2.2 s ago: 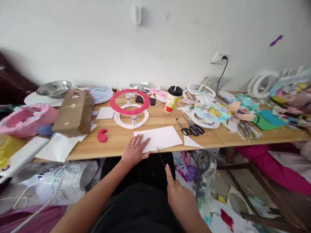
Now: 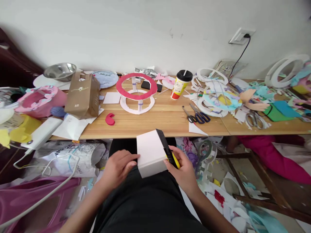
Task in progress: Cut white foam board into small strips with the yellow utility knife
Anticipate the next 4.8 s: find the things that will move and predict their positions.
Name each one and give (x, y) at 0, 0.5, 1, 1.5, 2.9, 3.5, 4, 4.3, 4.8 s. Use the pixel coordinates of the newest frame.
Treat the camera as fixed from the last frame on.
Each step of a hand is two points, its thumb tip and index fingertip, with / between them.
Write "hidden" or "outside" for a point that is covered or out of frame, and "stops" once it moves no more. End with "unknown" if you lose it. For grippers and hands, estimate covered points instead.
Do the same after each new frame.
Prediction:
yellow utility knife: (169, 153) (162, 146) (170, 185) (180, 191) (199, 189) (190, 185) (187, 187) (167, 172) (149, 160)
white foam board: (152, 153) (145, 175) (147, 159) (149, 176) (156, 173) (155, 172) (153, 171) (145, 172) (140, 166)
left hand: (134, 163)/(139, 157) (143, 167)/(140, 154) (136, 178)/(129, 179) (141, 181)/(142, 177) (151, 176)/(148, 178) (152, 176)/(150, 177) (148, 171)/(148, 173) (141, 165)/(148, 154) (102, 143)/(108, 141)
right hand: (166, 160)/(168, 148) (163, 161)/(157, 144) (171, 194)/(165, 177) (187, 196)/(175, 180) (210, 198)/(194, 181) (200, 193)/(184, 175) (196, 194)/(183, 183) unknown

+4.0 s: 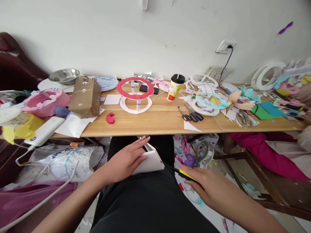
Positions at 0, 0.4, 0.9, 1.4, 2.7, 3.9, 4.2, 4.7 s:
yellow utility knife: (182, 173) (163, 163) (147, 154) (174, 144) (166, 124) stops
white foam board: (150, 160) (143, 161) (139, 161) (159, 148) (153, 122) stops
white foam board square: hidden hidden (110, 153) hidden (113, 92) stops
left hand: (145, 158)/(146, 161) (139, 152)/(145, 145) (103, 138)/(108, 138) unknown

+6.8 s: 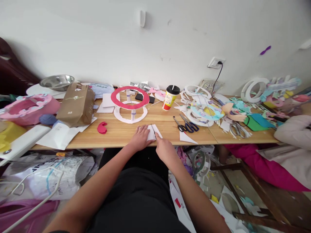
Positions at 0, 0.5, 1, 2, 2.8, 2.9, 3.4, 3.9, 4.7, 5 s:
yellow utility knife: (156, 135) (159, 145) (177, 163) (161, 135) (162, 140) (163, 141) (167, 154) (178, 146) (155, 158) (161, 155)
white foam board: (152, 133) (153, 133) (153, 134) (152, 133) (151, 133) (152, 133) (152, 133) (153, 139) (143, 157) (141, 158)
left hand: (153, 141)/(149, 131) (154, 140)/(149, 131) (154, 141)/(151, 131) (154, 141)/(155, 132) (155, 140)/(155, 132) (155, 140)/(155, 132) (155, 140)/(154, 132) (153, 148)/(154, 132) (150, 177)/(139, 139) (148, 177)/(138, 141)
right hand: (160, 143)/(157, 133) (164, 156)/(160, 143) (180, 175)/(175, 159) (164, 139)/(161, 130) (167, 148)/(164, 138) (167, 150)/(164, 140) (175, 169)/(169, 154) (170, 148)/(171, 149) (149, 160)/(150, 159) (154, 158)/(156, 156)

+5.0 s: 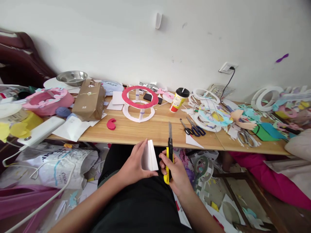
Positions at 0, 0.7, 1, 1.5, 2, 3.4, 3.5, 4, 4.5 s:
yellow utility knife: (169, 154) (168, 179) (169, 176) (172, 175) (170, 177) (173, 174) stops
white foam board: (150, 156) (148, 162) (148, 160) (149, 162) (150, 163) (153, 169) (153, 168) (152, 169) (153, 174)
left hand: (156, 174)/(147, 139) (155, 177)/(148, 146) (155, 175)/(149, 147) (154, 180)/(149, 147) (154, 183)/(150, 149) (158, 196)/(154, 152) (158, 196)/(154, 153) (159, 198)/(154, 152) (157, 203)/(154, 153)
right hand: (163, 157)/(163, 155) (170, 183)/(168, 170) (171, 180)/(169, 166) (175, 180)/(172, 165) (173, 181)/(170, 167) (172, 178)/(171, 164) (174, 178)/(172, 164) (173, 176)/(172, 163) (168, 179)/(167, 161)

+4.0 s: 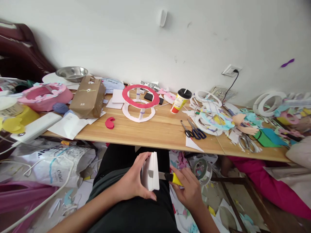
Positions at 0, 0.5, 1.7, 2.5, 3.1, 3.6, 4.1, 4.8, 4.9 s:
yellow utility knife: (171, 177) (170, 178) (170, 183) (177, 180) (174, 178) (166, 194) (166, 192) (168, 194) (170, 192)
white foam board: (151, 172) (152, 177) (155, 182) (156, 188) (152, 175) (147, 169) (151, 170) (150, 170) (152, 174)
left hand: (157, 203)/(153, 153) (155, 209)/(153, 155) (160, 217)/(161, 160) (159, 222)/(162, 164) (154, 210)/(155, 153) (144, 203)/(151, 150) (147, 216)/(154, 154) (144, 217)/(153, 153) (148, 221)/(154, 153)
right hand: (172, 180)/(171, 166) (167, 183)/(167, 163) (168, 186)/(169, 166) (174, 184)/(172, 165) (175, 182)/(173, 172) (166, 199)/(167, 190) (166, 196)/(168, 187) (169, 198)/(169, 187) (169, 197)/(170, 186)

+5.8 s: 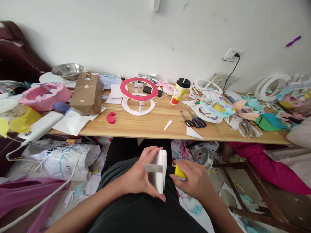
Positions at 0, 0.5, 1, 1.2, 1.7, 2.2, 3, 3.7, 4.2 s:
yellow utility knife: (173, 170) (176, 162) (178, 157) (174, 154) (173, 151) (164, 165) (174, 175) (176, 169) (176, 164)
white foam board: (158, 172) (157, 176) (160, 168) (162, 163) (157, 155) (146, 158) (153, 163) (155, 166) (157, 172)
white foam strip: hidden (165, 175) (166, 170) (166, 168) (166, 163) (166, 163) (166, 163) (166, 163) hidden
left hand: (162, 208)/(162, 148) (160, 215)/(164, 153) (164, 196)/(163, 147) (165, 187)/(162, 143) (157, 176)/(155, 138) (129, 150)/(152, 140) (154, 191)/(156, 144) (159, 196)/(154, 143) (156, 208)/(150, 143)
right hand: (172, 173)/(174, 164) (176, 164)/(178, 157) (175, 163)/(172, 158) (166, 157)/(165, 158) (169, 151)/(163, 150) (166, 169)/(161, 157) (178, 180)/(171, 168) (176, 173)/(171, 162) (176, 167)/(172, 155)

